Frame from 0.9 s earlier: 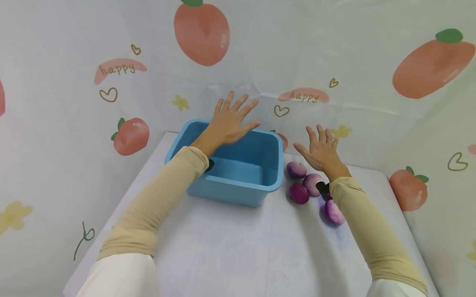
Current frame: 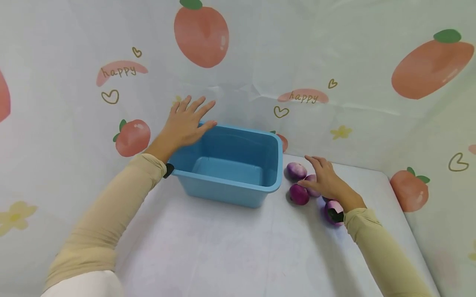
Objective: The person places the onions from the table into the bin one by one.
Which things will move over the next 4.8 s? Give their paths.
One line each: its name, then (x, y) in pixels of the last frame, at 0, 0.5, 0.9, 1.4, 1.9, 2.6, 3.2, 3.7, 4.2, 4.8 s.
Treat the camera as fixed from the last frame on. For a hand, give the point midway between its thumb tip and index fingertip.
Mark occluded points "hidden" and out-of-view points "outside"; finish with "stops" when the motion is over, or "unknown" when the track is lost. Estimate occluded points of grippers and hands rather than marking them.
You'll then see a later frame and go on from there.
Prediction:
dark magenta onion: (299, 195) (299, 195) (299, 195) (296, 196) (295, 194) (296, 186) (300, 158) (269, 137) (237, 132) (209, 136)
right hand: (302, 170) (295, 190) (292, 194) (292, 197) (292, 196) (297, 186) (297, 158) (268, 137) (235, 132) (206, 136)

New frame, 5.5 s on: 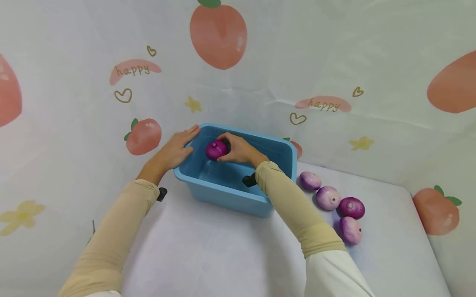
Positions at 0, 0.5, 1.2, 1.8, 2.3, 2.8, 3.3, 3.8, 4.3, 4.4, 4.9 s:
dark magenta onion: (217, 150) (220, 162) (218, 171) stops
right hand: (214, 150) (218, 161) (219, 164) (217, 158) (227, 145) (281, 139) (312, 163) (313, 173) (310, 179) stops

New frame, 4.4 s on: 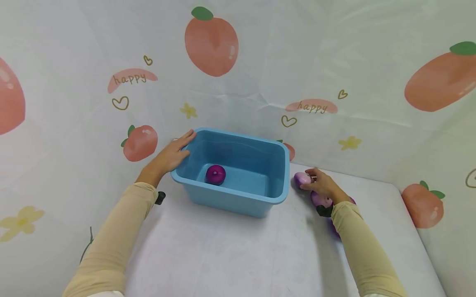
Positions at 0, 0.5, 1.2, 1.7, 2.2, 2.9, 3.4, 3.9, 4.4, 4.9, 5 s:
pale purple onion: (302, 181) (301, 179) (310, 167) (309, 150) (286, 134) (234, 137) (216, 142) (211, 153) (210, 172) (208, 180) (202, 182)
right hand: (303, 180) (301, 178) (307, 166) (310, 149) (285, 130) (232, 136) (214, 140) (208, 151) (207, 171) stops

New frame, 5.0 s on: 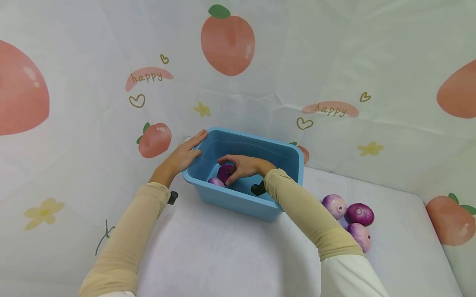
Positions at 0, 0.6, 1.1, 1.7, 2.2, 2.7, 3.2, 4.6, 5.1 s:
purple and white onion: (334, 206) (334, 206) (334, 206) (334, 206) (334, 206) (334, 206) (333, 211) (326, 191) (328, 173)
right hand: (219, 173) (220, 168) (228, 149) (294, 145) (327, 171) (328, 190) (324, 200) (326, 186) (328, 169)

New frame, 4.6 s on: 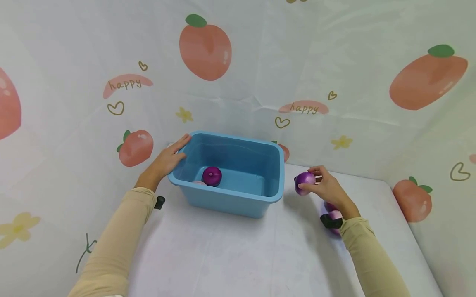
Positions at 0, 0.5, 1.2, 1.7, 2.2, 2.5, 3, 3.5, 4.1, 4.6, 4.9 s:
purple and white onion: (305, 183) (305, 166) (278, 146) (247, 133) (221, 142) (220, 150) (230, 165) (229, 168) (237, 181) stops
right hand: (304, 179) (305, 163) (276, 142) (243, 131) (217, 141) (215, 149) (224, 163) (224, 165) (224, 167) (221, 149) (249, 137)

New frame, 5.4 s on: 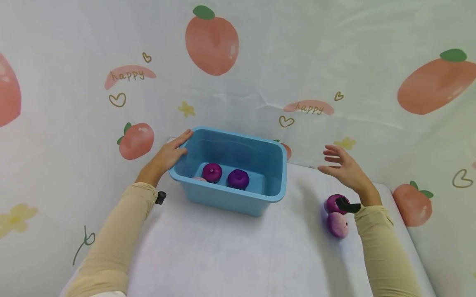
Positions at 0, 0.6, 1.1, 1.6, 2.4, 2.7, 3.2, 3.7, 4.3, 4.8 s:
streaked magenta onion: (337, 205) (337, 205) (339, 204) (340, 202) (335, 166) (323, 151) (284, 135) (243, 135) (224, 147) (228, 157)
right hand: (322, 157) (341, 190) (338, 200) (336, 198) (335, 162) (322, 147) (281, 131) (239, 131) (218, 144) (222, 153)

